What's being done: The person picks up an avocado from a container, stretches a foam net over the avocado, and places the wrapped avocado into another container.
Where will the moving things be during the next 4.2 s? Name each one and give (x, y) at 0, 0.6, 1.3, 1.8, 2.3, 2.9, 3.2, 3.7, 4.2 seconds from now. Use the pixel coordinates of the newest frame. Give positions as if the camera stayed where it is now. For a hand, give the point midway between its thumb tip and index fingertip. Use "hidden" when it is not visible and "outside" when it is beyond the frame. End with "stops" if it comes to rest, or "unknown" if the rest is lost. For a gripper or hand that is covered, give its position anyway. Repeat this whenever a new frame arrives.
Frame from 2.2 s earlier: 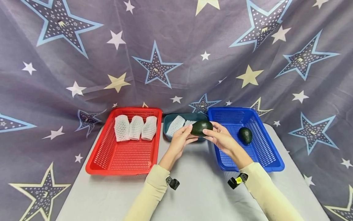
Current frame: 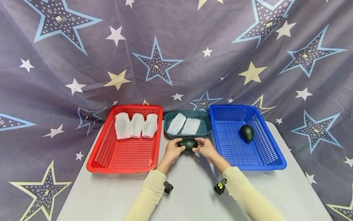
right hand: (189, 144) (188, 146) (189, 140) (191, 124) (189, 126) (187, 127) (187, 128) (186, 124) (189, 124)

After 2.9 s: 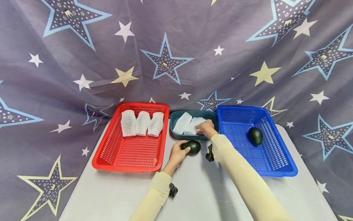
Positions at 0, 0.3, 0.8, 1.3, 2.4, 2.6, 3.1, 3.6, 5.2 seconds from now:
white foam net sleeve: (194, 126) (194, 126) (194, 124) (198, 122) (197, 128) (197, 128) (197, 129) (191, 137) (202, 148)
left hand: (184, 144) (184, 143) (184, 143) (184, 142) (187, 134) (187, 134) (186, 134) (189, 138) (191, 140)
right hand: (193, 127) (193, 128) (192, 124) (195, 124) (197, 130) (197, 132) (196, 135) (193, 133) (194, 138)

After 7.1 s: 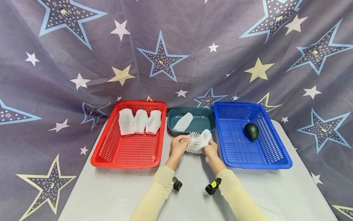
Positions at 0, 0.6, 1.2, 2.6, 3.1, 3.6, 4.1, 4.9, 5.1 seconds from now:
white foam net sleeve: (198, 142) (197, 144) (194, 144) (191, 142) stops
left hand: (185, 138) (183, 139) (180, 138) (179, 142) (178, 143) (178, 144) (176, 143) (178, 141) (180, 143)
right hand: (198, 140) (195, 141) (193, 141) (195, 140) (193, 142) (193, 142) (193, 141) (189, 143) (189, 143)

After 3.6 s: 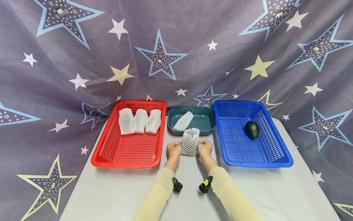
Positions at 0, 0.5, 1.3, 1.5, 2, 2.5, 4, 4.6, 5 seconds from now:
dark green avocado: (190, 145) (189, 144) (189, 143) (189, 142) (189, 141) (190, 134) (191, 128) stops
white foam net sleeve: (190, 142) (189, 142) (189, 141) (189, 141) (189, 140) (190, 133) (191, 127) stops
left hand: (178, 143) (176, 142) (178, 140) (180, 142) (182, 143) (182, 138) (182, 132) stops
right hand: (193, 141) (193, 140) (189, 142) (189, 143) (188, 143) (189, 138) (191, 132) (192, 131) (190, 132)

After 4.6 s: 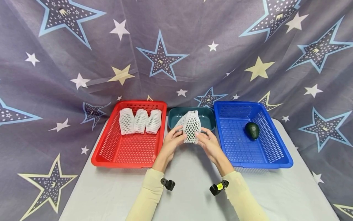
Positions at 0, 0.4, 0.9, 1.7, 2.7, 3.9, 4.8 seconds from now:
dark green avocado: (191, 128) (189, 128) (174, 125) (141, 124) (122, 148) stops
white foam net sleeve: (191, 127) (189, 128) (174, 125) (141, 125) (122, 148) stops
left hand: (180, 130) (180, 130) (168, 127) (138, 126) (119, 145) (118, 143) (121, 134)
right hand: (193, 131) (190, 132) (177, 129) (159, 138) (157, 144) stops

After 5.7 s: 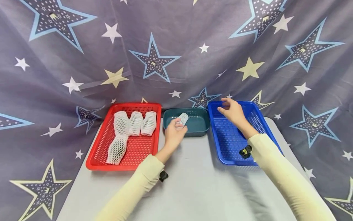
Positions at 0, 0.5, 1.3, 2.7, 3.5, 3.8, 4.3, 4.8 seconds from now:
dark green avocado: (245, 130) (245, 130) (244, 128) (242, 128) (245, 125) (240, 115) (225, 113) (209, 123)
left hand: (179, 123) (207, 138) (212, 144) (212, 144) (212, 144) (211, 144) (208, 139) (192, 123)
right hand: (215, 104) (231, 111) (239, 126) (238, 130) (241, 124) (236, 115) (221, 112) (205, 123)

